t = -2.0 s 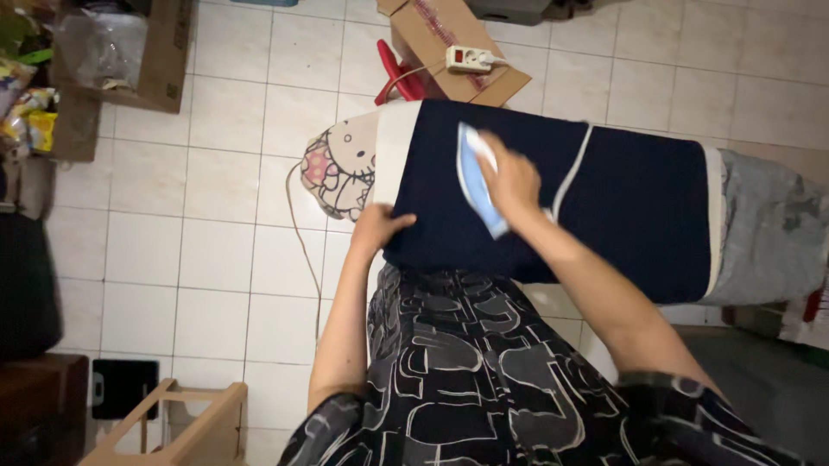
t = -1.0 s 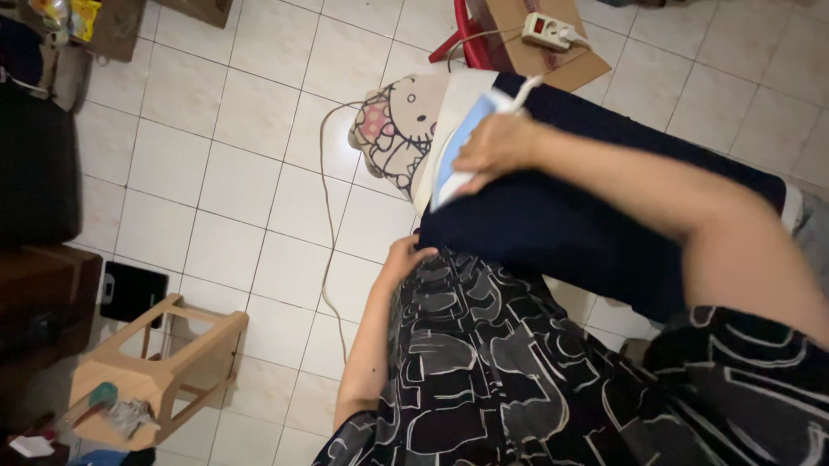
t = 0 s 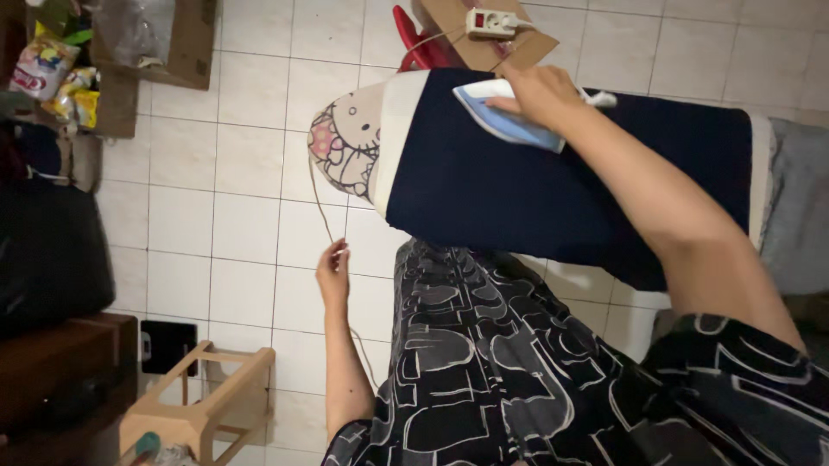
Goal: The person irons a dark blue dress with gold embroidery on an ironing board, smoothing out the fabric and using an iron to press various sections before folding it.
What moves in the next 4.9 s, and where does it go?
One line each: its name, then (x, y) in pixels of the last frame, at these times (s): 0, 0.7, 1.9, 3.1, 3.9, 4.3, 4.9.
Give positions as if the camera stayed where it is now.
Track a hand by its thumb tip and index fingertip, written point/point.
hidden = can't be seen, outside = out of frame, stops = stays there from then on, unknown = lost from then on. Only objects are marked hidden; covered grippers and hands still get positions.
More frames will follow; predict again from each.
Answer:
blue and white iron: (510, 116) (628, 124) outside outside stops
dark blue dress with gold embroidery: (563, 181) (563, 181) (563, 181) (533, 174) (514, 194) (513, 182) (522, 163)
left hand: (347, 247)/(343, 236) (397, 142)/(396, 120) (413, 169)/(396, 144) (314, 127)/(317, 136) (333, 72)/(332, 85) (318, 103)/(301, 100) (318, 195)/(285, 175)
right hand: (480, 109)/(496, 83) (536, 105)/(547, 87) (699, 221)/(723, 212) (740, 187)/(710, 197) (695, 124)/(702, 127) (687, 162)/(732, 137) (682, 252)/(705, 247)

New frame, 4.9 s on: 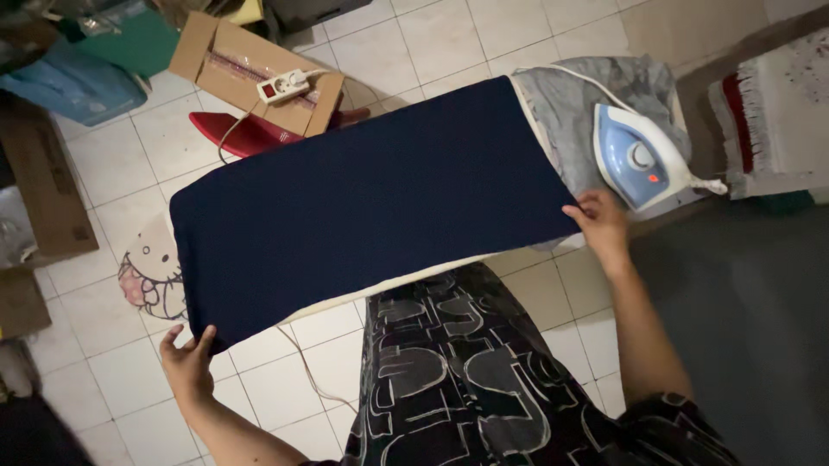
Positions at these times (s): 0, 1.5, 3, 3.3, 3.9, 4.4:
blue and white iron: (639, 158) (470, 164) (526, 187) (499, 253) (455, 241) (350, 199)
dark blue dress with gold embroidery: (373, 207) (352, 223) stops
left hand: (215, 320)/(179, 316) outside (216, 264)/(184, 269) (203, 260)/(176, 272) (183, 238)/(178, 243) (184, 236)/(179, 241)
right hand: (563, 208)/(581, 193) (474, 128)/(475, 106) (535, 152)/(539, 133) (515, 222)/(511, 195) (486, 219)/(466, 204) (390, 136)/(388, 118)

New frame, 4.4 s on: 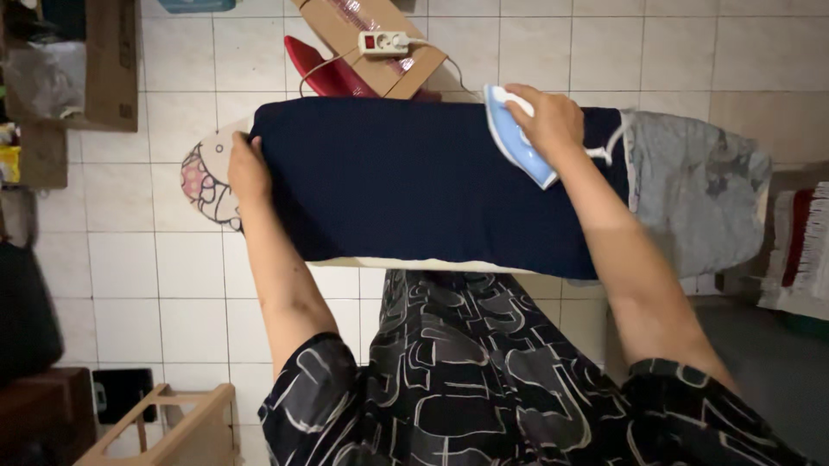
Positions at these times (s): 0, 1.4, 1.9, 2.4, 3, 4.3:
blue and white iron: (521, 135) (396, 152) (376, 231) (339, 263) (235, 138) (370, 246)
left hand: (257, 132)/(248, 135) (291, 126)/(280, 128) (326, 136)/(308, 134) (328, 138)/(317, 141) (325, 220)/(314, 226) (323, 230)/(322, 206)
right hand: (508, 113)/(511, 96) (447, 112)/(453, 95) (449, 206)/(455, 178) (406, 259)/(381, 237) (325, 118)/(322, 98) (445, 258)/(430, 235)

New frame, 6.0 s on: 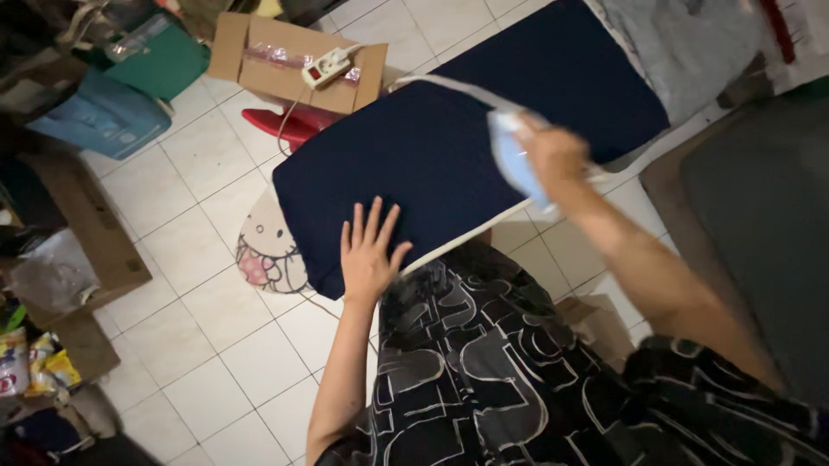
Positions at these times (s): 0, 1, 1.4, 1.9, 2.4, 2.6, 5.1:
blue and white iron: (521, 158) outside outside stops
dark blue dress with gold embroidery: (460, 149) (407, 135) (357, 106) outside outside (277, 1) outside
left hand: (406, 242)/(388, 205) (281, 259)/(282, 243) (256, 199)/(225, 163) outside outside (114, 196)/(124, 148) outside
right hand: (517, 136)/(524, 121) (629, 19)/outside (507, 84)/(528, 11) outside outside outside outside

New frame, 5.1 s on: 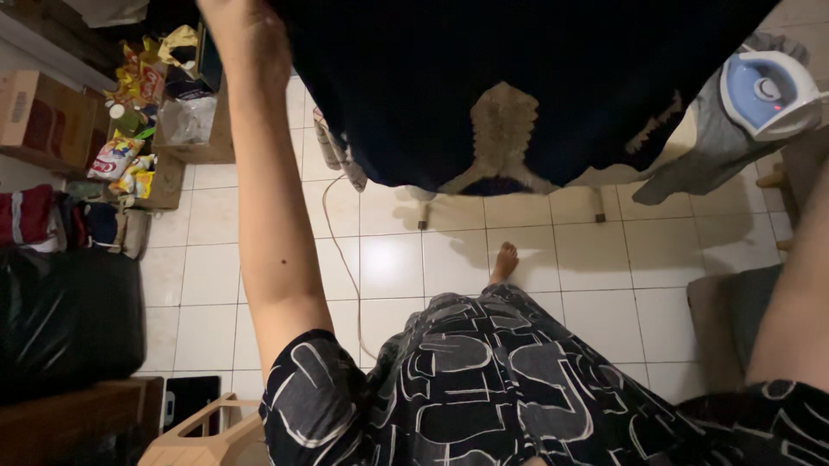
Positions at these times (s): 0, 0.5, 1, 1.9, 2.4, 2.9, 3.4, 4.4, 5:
blue and white iron: (767, 93) (767, 93) (767, 93) (767, 93) (767, 93) (441, 250) (392, 253) (395, 164) (465, 233)
dark blue dress with gold embroidery: (499, 71) (530, 201) (520, 285) (490, 238) (509, 241) (509, 234) (532, 241) (532, 253) (536, 239)
left hand: outside (242, 222)/(224, 228) (320, 170)/(303, 153) (342, 187)/(319, 171) (379, 293)/(358, 292) (375, 300)/(368, 299) (378, 303)/(382, 313) (382, 308)/(381, 311) (372, 293)/(364, 290)

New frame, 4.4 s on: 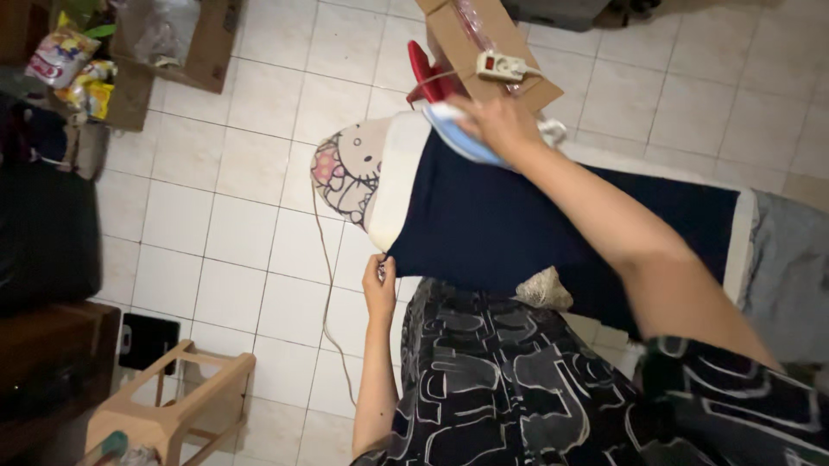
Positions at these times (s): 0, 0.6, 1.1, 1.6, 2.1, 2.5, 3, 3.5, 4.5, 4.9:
blue and white iron: (469, 133) (538, 240) (657, 203) (801, 295) (703, 219) (674, 220) (640, 216) (775, 247) (773, 244) (802, 356)
dark blue dress with gold embroidery: (557, 233) (572, 224) (608, 244) stops
left hand: (392, 260)/(389, 262) (389, 250)/(381, 246) (512, 163)/(509, 128) (518, 172)/(507, 137) (508, 169)/(493, 135) (511, 164)/(490, 133) (510, 165)/(485, 133) (511, 163)/(485, 132) (492, 166)/(468, 137) (494, 200)/(453, 175)
right hand: (459, 127)/(451, 107) (511, 246)/(492, 224) (590, 180)/(599, 154) (739, 267)/(759, 258) (620, 199)/(625, 176) (593, 204)/(593, 181) (582, 198)/(584, 175) (741, 216)/(765, 203) (767, 215)/(787, 202) (797, 327)/(819, 316)

